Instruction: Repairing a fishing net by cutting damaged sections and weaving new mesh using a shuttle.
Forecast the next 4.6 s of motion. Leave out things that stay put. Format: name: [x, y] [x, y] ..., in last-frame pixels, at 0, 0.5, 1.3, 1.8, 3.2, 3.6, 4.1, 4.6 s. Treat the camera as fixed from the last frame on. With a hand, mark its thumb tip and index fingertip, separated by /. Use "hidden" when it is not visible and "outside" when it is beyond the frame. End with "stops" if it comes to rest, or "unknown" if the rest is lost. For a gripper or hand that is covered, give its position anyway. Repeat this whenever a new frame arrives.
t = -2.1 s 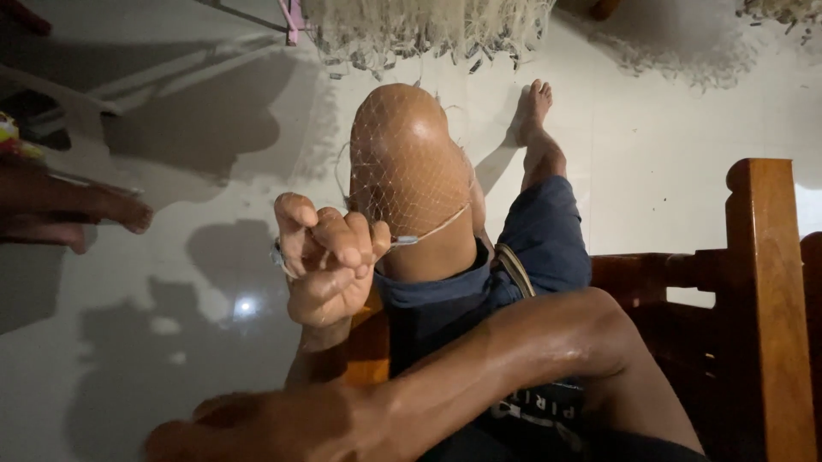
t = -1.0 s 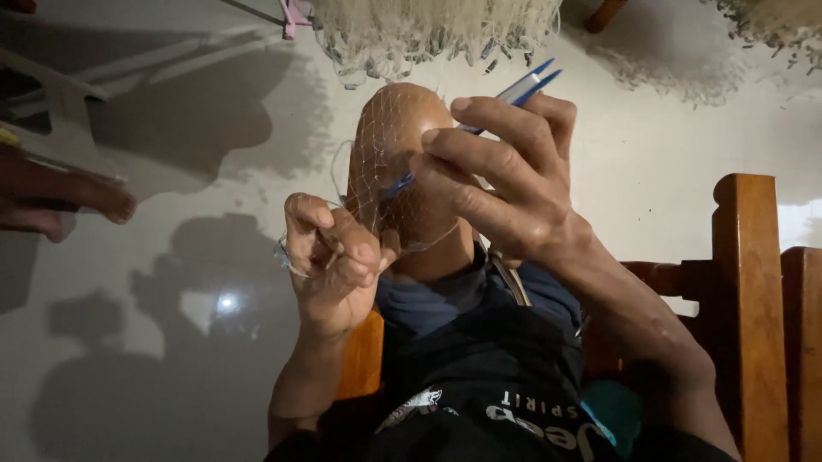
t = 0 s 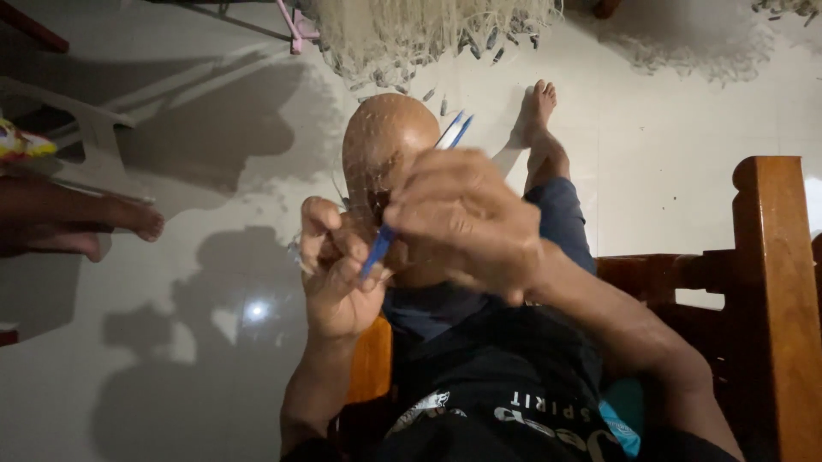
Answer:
blue netting shuttle: [414, 196] [486, 322] [373, 312] [357, 332] [412, 367] [393, 379] [358, 381] [353, 391]
clear fishing net with sinkers: [375, 182] [399, 187] [411, 186] [399, 190] [388, 188] [393, 188] [394, 189] [403, 189]
left hand: [357, 260]/[336, 232] [369, 227]/[341, 213] [346, 198]/[398, 178] [329, 214]/[344, 223] [353, 237]/[397, 221] [353, 249]/[393, 226] [354, 262]/[392, 238] [388, 264]/[374, 233]
right hand: [408, 237]/[384, 218] [580, 388]/[473, 342] [371, 293]/[358, 279] [341, 306]/[343, 293] [388, 345]/[377, 310] [379, 376]/[359, 319] [350, 358]/[328, 322] [364, 392]/[321, 333]

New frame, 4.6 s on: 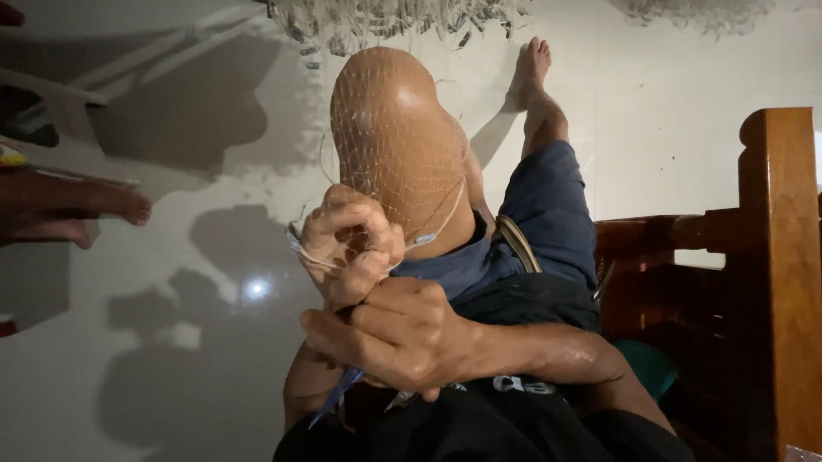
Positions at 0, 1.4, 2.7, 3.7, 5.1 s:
blue netting shuttle: [351, 377] [367, 371] [344, 377] [365, 216] [400, 159]
clear fishing net with sinkers: [393, 160] [389, 154] [365, 157] [348, 146] [347, 151]
left hand: [381, 242]/[364, 209] [318, 235]/[333, 209] [288, 219]/[294, 229] [253, 184]/[257, 207] [352, 224]/[343, 247]
right hand: [362, 378]/[314, 319] [340, 328]/[325, 305] [324, 352]/[304, 317] [342, 201]/[333, 231] [383, 196]/[370, 185]

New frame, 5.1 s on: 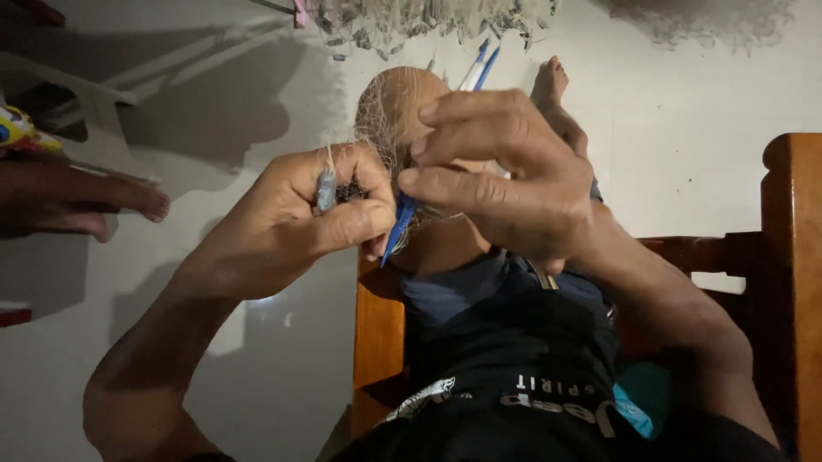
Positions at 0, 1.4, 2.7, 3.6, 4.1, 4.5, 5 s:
blue netting shuttle: [437, 154] [468, 408] [449, 402] [462, 409] [578, 368] [472, 410] [504, 357]
clear fishing net with sinkers: [387, 144] [411, 165] [404, 162] [424, 157] [424, 157] [409, 156] [382, 176]
left hand: [388, 213]/[376, 236] [372, 208]/[355, 230] [357, 226]/[363, 242] [441, 224]/[436, 234] [391, 283]/[374, 216] [272, 223]/[302, 187] [250, 254]/[364, 197]
right hand: [417, 189]/[406, 177] [457, 412]/[445, 391] [401, 378]/[392, 355] [420, 398]/[397, 358] [503, 349]/[481, 335] [418, 397]/[402, 364] [459, 345]/[442, 313]

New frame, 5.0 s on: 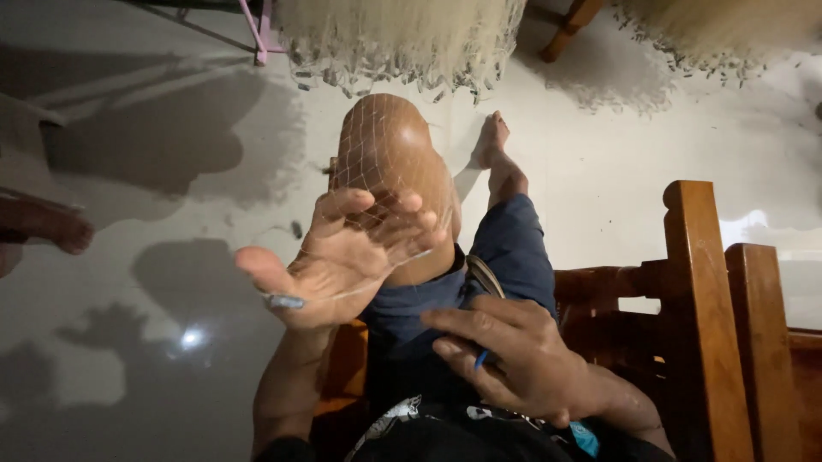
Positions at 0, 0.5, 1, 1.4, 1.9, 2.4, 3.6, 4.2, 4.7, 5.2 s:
blue netting shuttle: [484, 355] [495, 372] [508, 364] [474, 269] [429, 148] [432, 153] [412, 150] [381, 208] [399, 239] [473, 399]
clear fishing net with sinkers: [381, 186] [388, 192] [379, 183] [378, 194] [363, 190] [351, 192] [370, 189] [360, 164] [372, 177] [386, 183]
left hand: [248, 256]/[367, 204] [356, 317]/[360, 213] [320, 240]/[327, 218] [287, 241]/[304, 216] [260, 246]/[277, 216] [286, 264]/[308, 231] [285, 247]/[302, 219] [328, 220]/[350, 211] [359, 215]/[380, 216] [341, 236]/[342, 264]
right hand: [442, 347]/[427, 318] [451, 363]/[432, 331] [467, 351]/[448, 311] [504, 300]/[446, 266] [379, 181]/[380, 190] [368, 198]/[375, 205] [374, 190]/[362, 193] [374, 272]/[364, 263] [415, 295]/[415, 317] [483, 381]/[451, 379]

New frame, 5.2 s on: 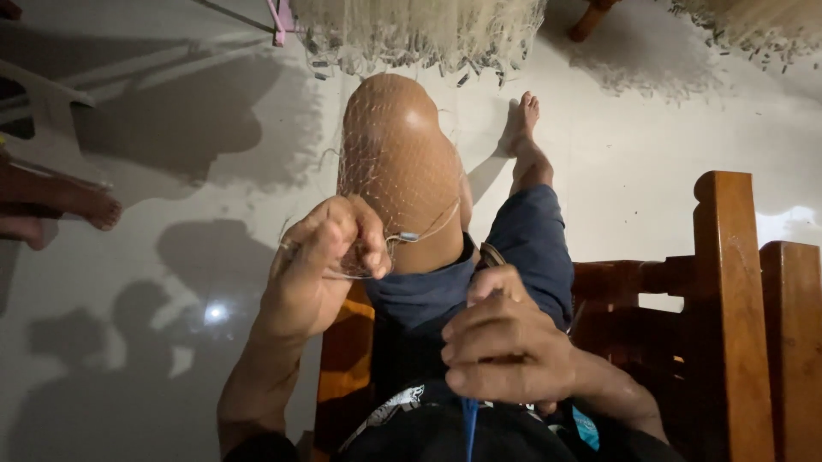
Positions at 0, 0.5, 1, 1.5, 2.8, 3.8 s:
blue netting shuttle: [471, 402] [446, 380] [453, 185] [431, 142] [465, 289] [437, 221]
clear fishing net with sinkers: [389, 173] [384, 170] [374, 172] [369, 169] [401, 169] [396, 163]
left hand: [340, 229]/[343, 257] [378, 250]/[343, 249] [366, 237]/[332, 247] [374, 240]/[341, 250] [368, 225]/[345, 236] [359, 218]/[324, 233]
right hand: [483, 385]/[450, 380] [449, 384]/[429, 368] [441, 237]/[422, 192] [395, 186]/[401, 191] [436, 273]/[423, 263] [404, 241]/[392, 237]

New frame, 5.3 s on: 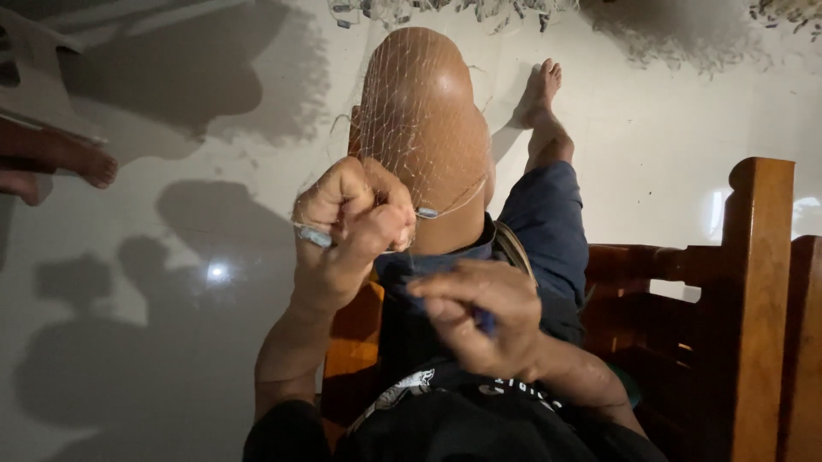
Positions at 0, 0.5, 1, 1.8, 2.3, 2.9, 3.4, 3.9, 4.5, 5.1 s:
blue netting shuttle: [483, 321] [438, 352] [451, 347] [397, 364] [357, 346] [439, 80] [450, 78] [443, 112] [424, 173] [458, 431]
clear fishing net with sinkers: [408, 141] [406, 138] [417, 143] [397, 147] [392, 145] [382, 155] [399, 161] [392, 152] [386, 123] [419, 140]
left hand: [400, 210]/[358, 235] [384, 207]/[343, 245] [340, 234]/[342, 239] [364, 244]/[307, 210] [356, 239]/[302, 197] [334, 230]/[318, 196] [340, 246]/[326, 205] [354, 237]/[344, 196] [374, 220]/[390, 173] [377, 219]/[371, 198]
right hand: [429, 300]/[408, 289] [416, 308]/[381, 306] [411, 311]/[393, 301] [363, 326]/[366, 313] [358, 326]/[336, 288] [410, 97]/[427, 121] [411, 117]/[408, 129] [444, 158]/[405, 158] [421, 246]/[403, 226] [467, 412]/[440, 400]

